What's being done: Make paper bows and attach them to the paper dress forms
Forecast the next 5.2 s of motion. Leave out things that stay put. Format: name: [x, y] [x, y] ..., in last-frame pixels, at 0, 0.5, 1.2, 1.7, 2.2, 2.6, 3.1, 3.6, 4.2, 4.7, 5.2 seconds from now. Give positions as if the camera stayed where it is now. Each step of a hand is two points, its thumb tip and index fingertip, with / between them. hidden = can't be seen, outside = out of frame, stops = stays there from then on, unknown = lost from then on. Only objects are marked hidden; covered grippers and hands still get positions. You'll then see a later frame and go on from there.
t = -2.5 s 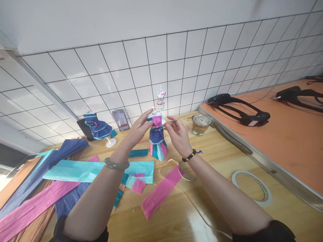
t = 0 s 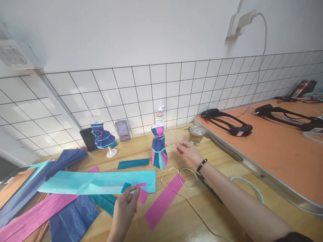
short pink, light blue and teal paper strip: [135, 192] [128, 187] stops
left hand: [140, 187]/[141, 190] [159, 145]/[145, 130] [160, 138]/[148, 123] stops
right hand: [175, 143]/[175, 147] [171, 149]/[172, 149] [164, 138]/[162, 137] [162, 136]/[161, 135] [162, 137]/[158, 137] [163, 139]/[157, 136] [164, 139]/[157, 135] [180, 133]/[177, 130] [177, 144]/[178, 143] stops

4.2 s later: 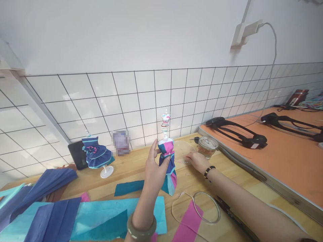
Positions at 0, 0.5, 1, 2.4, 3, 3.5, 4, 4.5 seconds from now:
dress form with pink, teal and blue paper gown: [169, 165] [169, 165] [170, 165] [170, 165] [170, 166] [170, 165] [171, 169] [177, 185]
left hand: [168, 156]/[155, 139] [169, 157]/[156, 139] [170, 157]/[157, 139] [170, 157]/[158, 140] [170, 157]/[159, 139] [170, 157]/[160, 139] [169, 156]/[156, 139] [174, 160]/[157, 140]
right hand: [186, 159]/[186, 158] [186, 161]/[186, 158] [186, 160]/[185, 157] [181, 154]/[181, 150] [186, 153]/[186, 150] [180, 162]/[178, 162] [177, 160]/[177, 160] [180, 159]/[182, 162]

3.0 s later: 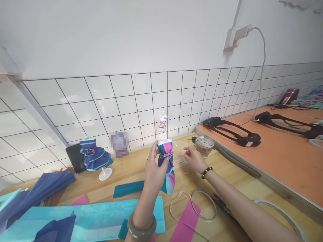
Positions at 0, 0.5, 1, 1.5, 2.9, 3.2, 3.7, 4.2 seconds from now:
dress form with pink, teal and blue paper gown: [168, 165] [168, 165] [168, 169] [174, 183] stops
left hand: [167, 157]/[156, 140] [167, 157]/[157, 140] [166, 156]/[153, 140] [171, 159]/[154, 140] [175, 162]/[158, 139] stops
right hand: [183, 153]/[183, 150] [177, 161]/[174, 161] [174, 159]/[173, 160] [176, 159]/[178, 161] [179, 160]/[178, 155] [179, 160]/[177, 154] [178, 160]/[176, 151] [178, 159]/[175, 151]

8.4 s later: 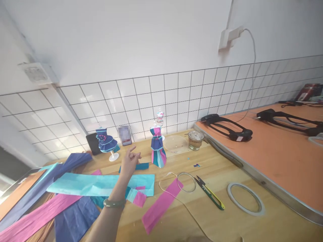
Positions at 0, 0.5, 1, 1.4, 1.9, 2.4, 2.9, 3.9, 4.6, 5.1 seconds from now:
short pink, light blue and teal paper strip: [135, 196] [131, 198] [124, 203] [132, 228] [139, 209] [135, 205] [135, 204] stops
left hand: [141, 153]/[136, 146] [122, 188]/[121, 188] [125, 193]/[124, 194] [134, 209]/[135, 189] [134, 199]/[132, 180] [134, 198]/[130, 180] [134, 199]/[129, 180] stops

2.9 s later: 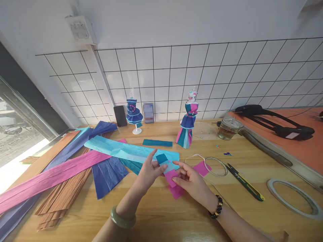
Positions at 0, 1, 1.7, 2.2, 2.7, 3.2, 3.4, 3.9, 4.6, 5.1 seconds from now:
short pink, light blue and teal paper strip: [168, 169] [166, 166] [166, 168] [166, 167] [165, 169] [171, 172] [173, 168] [173, 168] [170, 163] [176, 163]
left hand: [168, 164]/[157, 150] [169, 168]/[160, 150] [168, 168]/[161, 150] [168, 167]/[160, 150] [166, 165]/[159, 150] [166, 162]/[164, 153] [165, 165]/[167, 155] [172, 169]/[173, 169] [166, 163]/[166, 165] [168, 164]/[165, 167]
right hand: [173, 177]/[171, 163] [174, 178]/[171, 163] [173, 179]/[170, 165] [174, 179]/[172, 160] [174, 181]/[169, 168] [175, 176]/[172, 169] [178, 172]/[175, 164] [184, 169]/[179, 158] [176, 173]/[173, 168] [180, 169]/[175, 164]

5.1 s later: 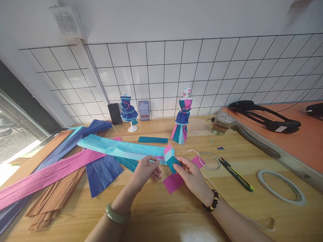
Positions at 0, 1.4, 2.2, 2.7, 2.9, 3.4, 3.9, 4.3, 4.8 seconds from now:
short pink, light blue and teal paper strip: [170, 159] [160, 166] [159, 164] stops
left hand: [162, 160]/[160, 163] [159, 158]/[163, 166] [166, 175]/[165, 156] [166, 174]/[165, 161] [167, 175]/[164, 165] [166, 176]/[165, 162] [166, 180]/[163, 164] [166, 178]/[165, 163] [166, 172]/[165, 158]
right hand: [174, 164]/[169, 160] [170, 177]/[167, 176] [168, 176]/[166, 178] [167, 174]/[165, 178] [167, 174]/[165, 178] [168, 174]/[167, 177] [168, 176]/[168, 177] [167, 175]/[167, 177] [167, 173]/[168, 173]

